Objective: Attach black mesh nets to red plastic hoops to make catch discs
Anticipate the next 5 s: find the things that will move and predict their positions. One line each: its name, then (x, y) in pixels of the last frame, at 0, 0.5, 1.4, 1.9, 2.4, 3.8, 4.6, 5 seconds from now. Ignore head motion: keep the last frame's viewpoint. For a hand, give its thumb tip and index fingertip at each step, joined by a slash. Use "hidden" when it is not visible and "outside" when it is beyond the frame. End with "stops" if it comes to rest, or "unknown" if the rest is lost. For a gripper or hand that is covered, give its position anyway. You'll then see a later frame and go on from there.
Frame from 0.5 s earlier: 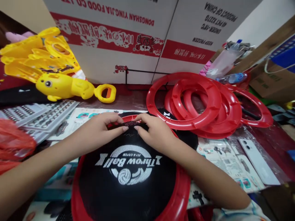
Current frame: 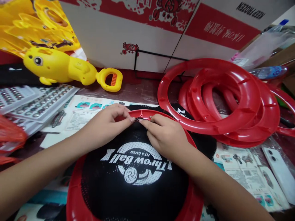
red plastic hoop: (135, 178) (134, 178) (133, 179) (133, 178) (133, 179) (148, 190) (146, 192) (143, 192)
black mesh net with logo: (136, 169) (135, 169) (136, 166) (136, 165) (135, 166) (150, 184) (149, 185) (147, 186)
left hand: (135, 117)/(130, 123) (132, 117)/(126, 124) (131, 122)/(142, 119) (130, 124)/(144, 119) (130, 124)/(143, 118) (145, 137)/(142, 140) (144, 136)/(141, 141) (140, 144)/(138, 133)
right hand: (146, 125)/(139, 120) (146, 126)/(138, 119) (156, 121)/(147, 119) (156, 120)/(149, 121) (155, 122)/(150, 124) (156, 136)/(153, 137) (155, 136)/(152, 138) (154, 142)/(155, 144)

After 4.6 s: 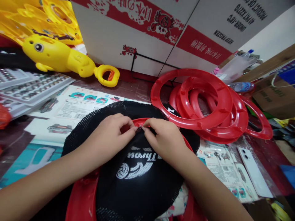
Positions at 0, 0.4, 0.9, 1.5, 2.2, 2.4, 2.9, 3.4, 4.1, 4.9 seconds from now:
red plastic hoop: (134, 186) (133, 188) (130, 184) (128, 183) (130, 186) (129, 185) (126, 186) (127, 188) (139, 185) (137, 182)
black mesh net with logo: (137, 171) (135, 171) (131, 171) (130, 170) (132, 172) (132, 172) (131, 173) (131, 174) (132, 177) (133, 172)
left hand: (137, 126)/(133, 132) (132, 131)/(130, 124) (138, 122)/(138, 116) (134, 125)/(130, 129) (137, 128)/(136, 123) (134, 131)/(140, 126) (129, 132)/(140, 129) (130, 133)/(137, 127) (141, 121)/(137, 118) (140, 125)/(136, 129)
right hand: (146, 127)/(144, 129) (146, 132)/(146, 134) (145, 128)/(143, 130) (146, 126)/(141, 125) (149, 128)/(146, 124) (152, 126)/(148, 119) (152, 125)/(148, 120) (154, 123)/(150, 120) (141, 141)/(144, 142) (152, 132)/(142, 131)

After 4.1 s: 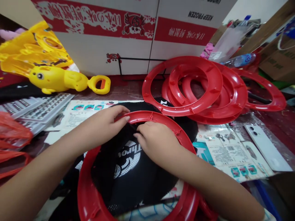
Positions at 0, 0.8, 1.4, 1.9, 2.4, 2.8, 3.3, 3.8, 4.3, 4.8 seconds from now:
red plastic hoop: (138, 171) (137, 168) (137, 170) (134, 169) (133, 169) (133, 169) (131, 168) (132, 167) (137, 169) (136, 170)
black mesh net with logo: (131, 165) (132, 161) (132, 162) (133, 161) (133, 160) (133, 159) (130, 159) (129, 161) (135, 161) (135, 161)
left hand: (131, 116)/(131, 115) (133, 120)/(130, 124) (132, 121)/(130, 124) (134, 126)/(140, 123) (134, 126)/(142, 121) (134, 126)/(143, 120) (128, 123)/(132, 113) (130, 119)/(133, 117) (130, 122)/(137, 123) (131, 123)/(138, 121)
right hand: (135, 134)/(139, 134) (145, 124)/(136, 125) (145, 127)/(136, 125) (151, 117)/(147, 112) (153, 115)/(150, 112) (151, 115)/(147, 111) (142, 128)/(152, 133) (142, 126)/(140, 126) (151, 120)/(142, 121) (148, 120)/(142, 121)

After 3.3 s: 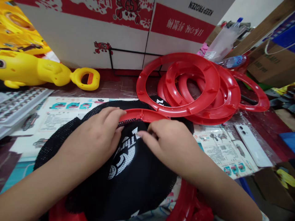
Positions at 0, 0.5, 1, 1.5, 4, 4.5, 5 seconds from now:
red plastic hoop: (124, 177) (126, 175) (132, 177) (130, 177) (137, 184) (136, 184) (133, 178)
black mesh net with logo: (124, 167) (122, 168) (129, 168) stops
left hand: (121, 125)/(125, 113) (123, 120)/(127, 117) (124, 124)/(131, 124) (124, 125)/(132, 121) unknown
right hand: (137, 130)/(148, 135) (137, 128)/(135, 127) (147, 121)/(137, 121) (143, 121)/(137, 121) (144, 126)/(140, 120) (153, 125)/(154, 129) (154, 122)/(147, 125)

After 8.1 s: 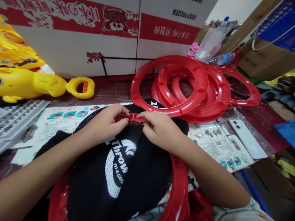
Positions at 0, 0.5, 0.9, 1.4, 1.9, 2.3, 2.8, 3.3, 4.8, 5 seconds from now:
red plastic hoop: (120, 179) (121, 176) (122, 177) (119, 174) (124, 175) (125, 174) (125, 175) (126, 177) (121, 175) (118, 173)
black mesh net with logo: (119, 169) (121, 167) (121, 168) (119, 165) (123, 168) (126, 169) (127, 168) (127, 168) (123, 166) (120, 167)
left hand: (128, 117)/(130, 118) (131, 124)/(138, 124) (132, 123)/(138, 122) (129, 119)/(131, 118) (127, 120)/(129, 120) (131, 119)/(130, 123) (130, 115)/(128, 120) (131, 115)/(128, 120) (127, 121)/(132, 119) (113, 123)/(113, 119)
right hand: (146, 125)/(136, 118) (147, 122)/(139, 124) (146, 121)/(141, 123) (145, 122)/(145, 122) (141, 127)/(140, 132) (141, 121)/(136, 118) (143, 124)/(137, 122) (145, 123)/(139, 124) (145, 126)/(148, 123) (140, 136)/(147, 135)

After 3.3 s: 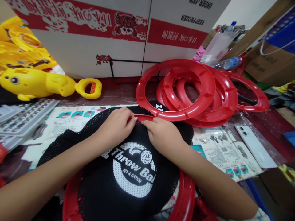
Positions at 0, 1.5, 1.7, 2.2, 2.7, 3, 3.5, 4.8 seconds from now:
red plastic hoop: (129, 179) (124, 178) (122, 175) (125, 177) (126, 177) (126, 177) stops
black mesh net with logo: (130, 170) (127, 169) (123, 170) (126, 173) (128, 172) (128, 172) (129, 172) (130, 170)
left hand: (135, 117)/(132, 122) (132, 123)/(136, 121) (117, 124)/(118, 120) (129, 124)/(126, 125) (133, 119)/(129, 122) (134, 117)/(130, 121) (131, 121)/(129, 123) (136, 123)/(142, 120)
right hand: (149, 126)/(143, 126) (149, 128)/(152, 125) (144, 139)/(151, 138) (145, 134)/(146, 135) (142, 129)/(143, 126) (147, 128)/(138, 126) (148, 131)/(138, 128) (155, 123)/(147, 123)

